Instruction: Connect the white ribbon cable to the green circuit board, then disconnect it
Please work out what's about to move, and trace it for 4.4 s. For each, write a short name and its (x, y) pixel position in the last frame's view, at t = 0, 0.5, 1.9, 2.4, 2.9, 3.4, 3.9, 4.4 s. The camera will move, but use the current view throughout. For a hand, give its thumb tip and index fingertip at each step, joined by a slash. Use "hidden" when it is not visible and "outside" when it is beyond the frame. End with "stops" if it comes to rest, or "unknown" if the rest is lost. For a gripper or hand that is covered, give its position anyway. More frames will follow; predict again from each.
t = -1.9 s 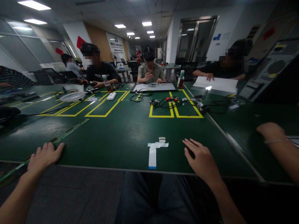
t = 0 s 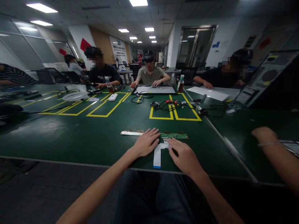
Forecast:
left hand: (159, 141)/(161, 135) (158, 143)/(162, 138) (159, 147)/(162, 138) (160, 147)/(163, 138) (158, 148)/(160, 145) (158, 149)/(165, 143) (158, 150)/(165, 144) (157, 148)/(163, 142)
right hand: (171, 148)/(166, 141) (166, 148)/(162, 142) (165, 148)/(161, 141) (165, 148)/(161, 141) (166, 147)/(162, 140) (166, 147)/(162, 140) (167, 147)/(162, 140) (185, 149)/(181, 142)

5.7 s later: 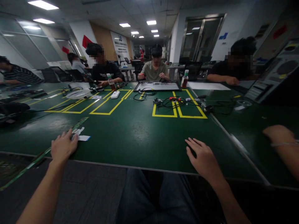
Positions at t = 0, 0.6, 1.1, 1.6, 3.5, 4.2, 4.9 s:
long green circuit board: (57, 143) (56, 142) (56, 142) (56, 142) (59, 143) (149, 129) (157, 133)
white ribbon cable with blue tip: (78, 136) (81, 136) (103, 134) (148, 143) (155, 149) stops
left hand: (77, 134)/(71, 130) (81, 133)/(79, 130) (105, 140)/(109, 130) (151, 158)/(157, 144) (78, 140)/(71, 143) (146, 138)/(149, 129) (151, 140)/(156, 133)

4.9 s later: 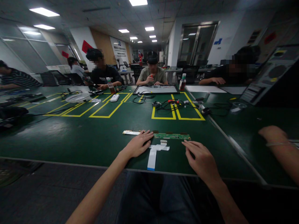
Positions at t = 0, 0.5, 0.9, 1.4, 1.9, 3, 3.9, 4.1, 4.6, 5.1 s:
left hand: (150, 142)/(155, 135) (158, 145)/(163, 138) (157, 146)/(162, 139) (158, 148)/(164, 140) stops
right hand: (188, 149)/(182, 143) (166, 149)/(160, 145) (169, 149)/(163, 145) (168, 149)/(164, 144) (168, 149)/(163, 144) (168, 149)/(163, 143) stops

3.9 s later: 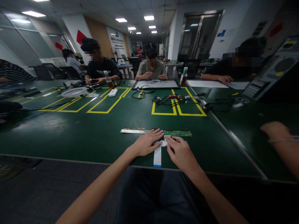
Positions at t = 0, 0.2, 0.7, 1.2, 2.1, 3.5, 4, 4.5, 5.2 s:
long green circuit board: (156, 133) (156, 133) (156, 133) (156, 132) (154, 133) (48, 144) (51, 142) stops
white ribbon cable with blue tip: (159, 147) (160, 148) (160, 147) (160, 148) (162, 148) (73, 134) (72, 135) (75, 136) (127, 135)
left hand: (162, 144)/(166, 134) (162, 144)/(166, 134) (161, 145)/(166, 135) (161, 144)/(165, 135) (161, 148)/(169, 141) (74, 133)/(69, 128) (74, 133)/(67, 129) (78, 136)/(75, 132) (130, 139)/(131, 130)
right hand: (169, 145)/(164, 138) (169, 145)/(164, 138) (170, 144)/(165, 137) (169, 144)/(165, 137) (182, 143)/(176, 137) (192, 145)/(186, 138) stops

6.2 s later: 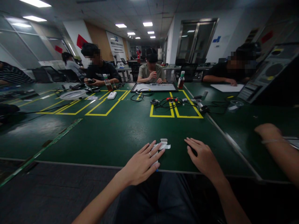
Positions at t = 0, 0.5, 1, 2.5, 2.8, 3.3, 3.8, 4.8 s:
long green circuit board: (50, 144) (50, 144) (50, 143) (154, 135) stops
left hand: (158, 166)/(166, 151) (105, 137)/(102, 125) (70, 139)/(66, 140) (158, 145)/(160, 132) (159, 149)/(163, 136) stops
right hand: (189, 147)/(184, 140) (189, 147)/(184, 140) (189, 147)/(185, 140) (164, 151)/(160, 142) stops

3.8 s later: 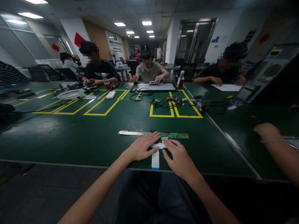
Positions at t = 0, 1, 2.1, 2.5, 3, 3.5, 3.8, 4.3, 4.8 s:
long green circuit board: (153, 134) (153, 135) (153, 134) (136, 131) (66, 141) (56, 142) (50, 143) stops
white ribbon cable with blue tip: (157, 150) (158, 150) (158, 150) (146, 140) (85, 134) (75, 137) (69, 139) (99, 140) (154, 153)
left hand: (159, 149)/(163, 137) (158, 149)/(163, 136) (158, 150)/(166, 143) (145, 141)/(150, 134) (89, 133)/(91, 129) unknown
right hand: (165, 150)/(162, 140) (165, 149)/(161, 140) (177, 146)/(171, 141) (187, 148)/(182, 143) stops

